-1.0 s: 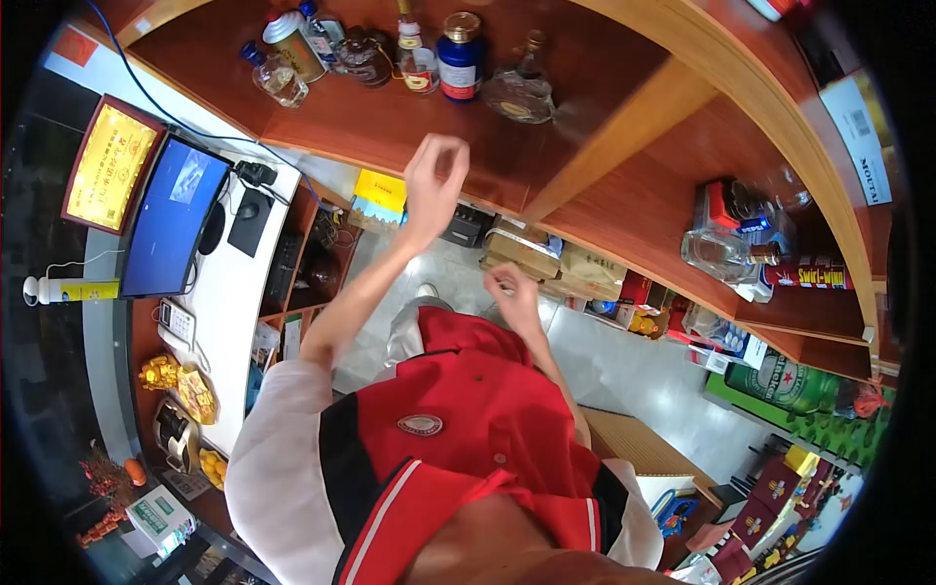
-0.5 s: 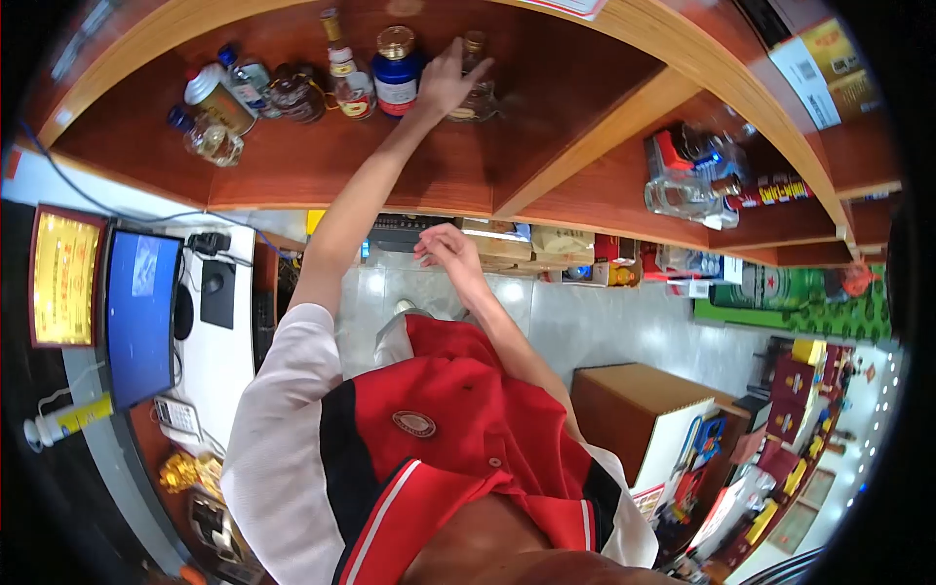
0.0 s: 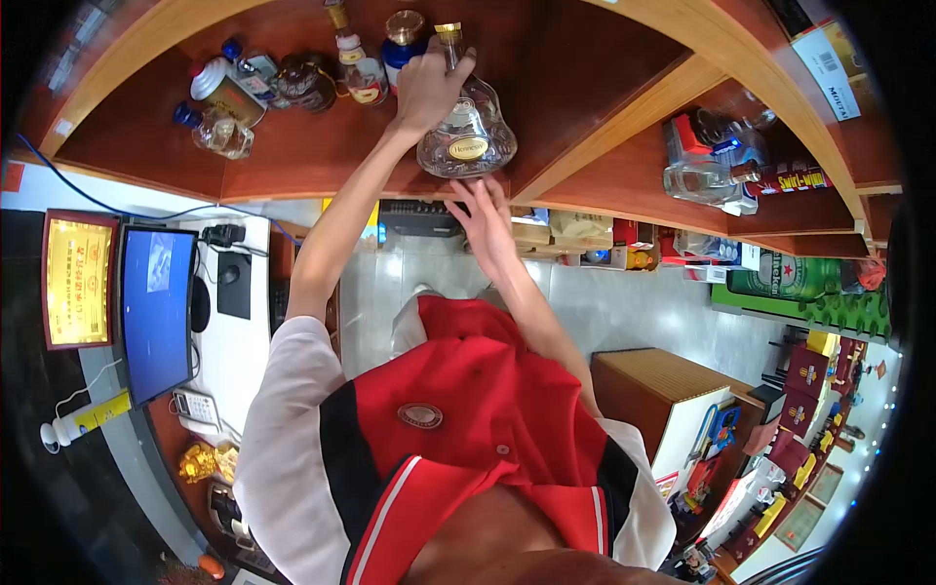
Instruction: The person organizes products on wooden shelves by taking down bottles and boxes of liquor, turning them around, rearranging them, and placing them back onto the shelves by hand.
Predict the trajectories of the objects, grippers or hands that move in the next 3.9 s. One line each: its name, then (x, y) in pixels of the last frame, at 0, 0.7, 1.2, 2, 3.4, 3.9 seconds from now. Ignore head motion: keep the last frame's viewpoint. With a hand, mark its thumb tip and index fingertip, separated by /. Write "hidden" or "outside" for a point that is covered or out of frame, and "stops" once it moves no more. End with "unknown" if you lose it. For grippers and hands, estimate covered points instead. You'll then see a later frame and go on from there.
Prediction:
clear glass Hennessy bottle with gold cap: (465, 129) (544, 269) (640, 209) (672, 123) hidden hidden
blue bottle with gold cap and red-white label: (402, 56) (402, 56) hidden hidden (411, 47) (444, 97)
left hand: (474, 55)/(445, 56) (500, 280)/(493, 247) (660, 183)/(657, 185) (701, 105)/(683, 87) (437, 63)/(380, 33) (460, 70)/(418, 56)
right hand: (477, 186)/(478, 172) (530, 286)/(599, 266) (608, 227)/(651, 209) (644, 145)/(678, 141) (426, 206)/(429, 213) (464, 161)/(465, 148)

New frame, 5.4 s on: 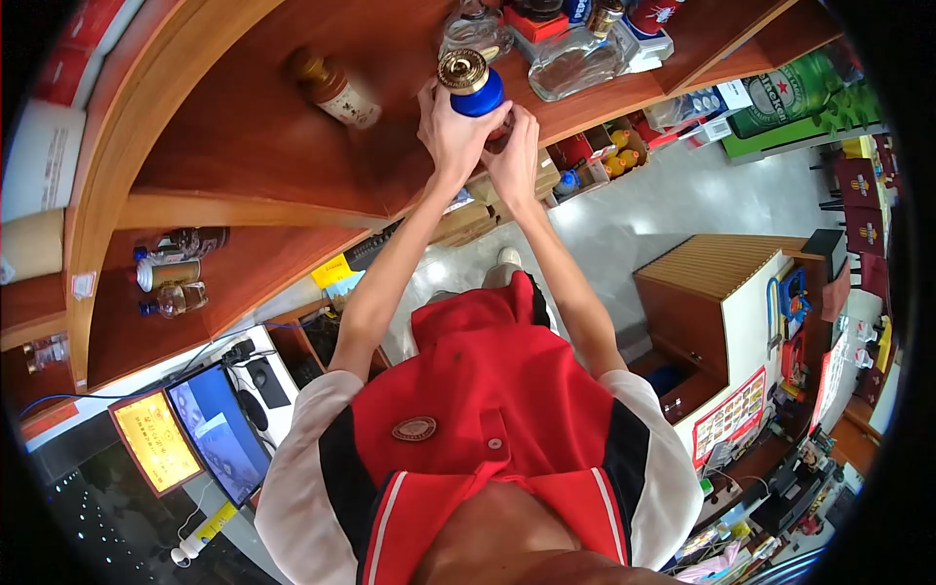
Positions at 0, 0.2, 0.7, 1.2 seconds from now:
blue bottle with gold cap and red-white label: (477, 97) (501, 64) (517, 40) (440, 74)
left hand: (506, 108)/(463, 81) (528, 80)/(478, 54) (544, 60)/(485, 29) (342, 254)/(336, 259)
right hand: (476, 144)/(510, 104) (498, 114)/(527, 79) (518, 96)/(536, 67) (423, 258)/(441, 262)

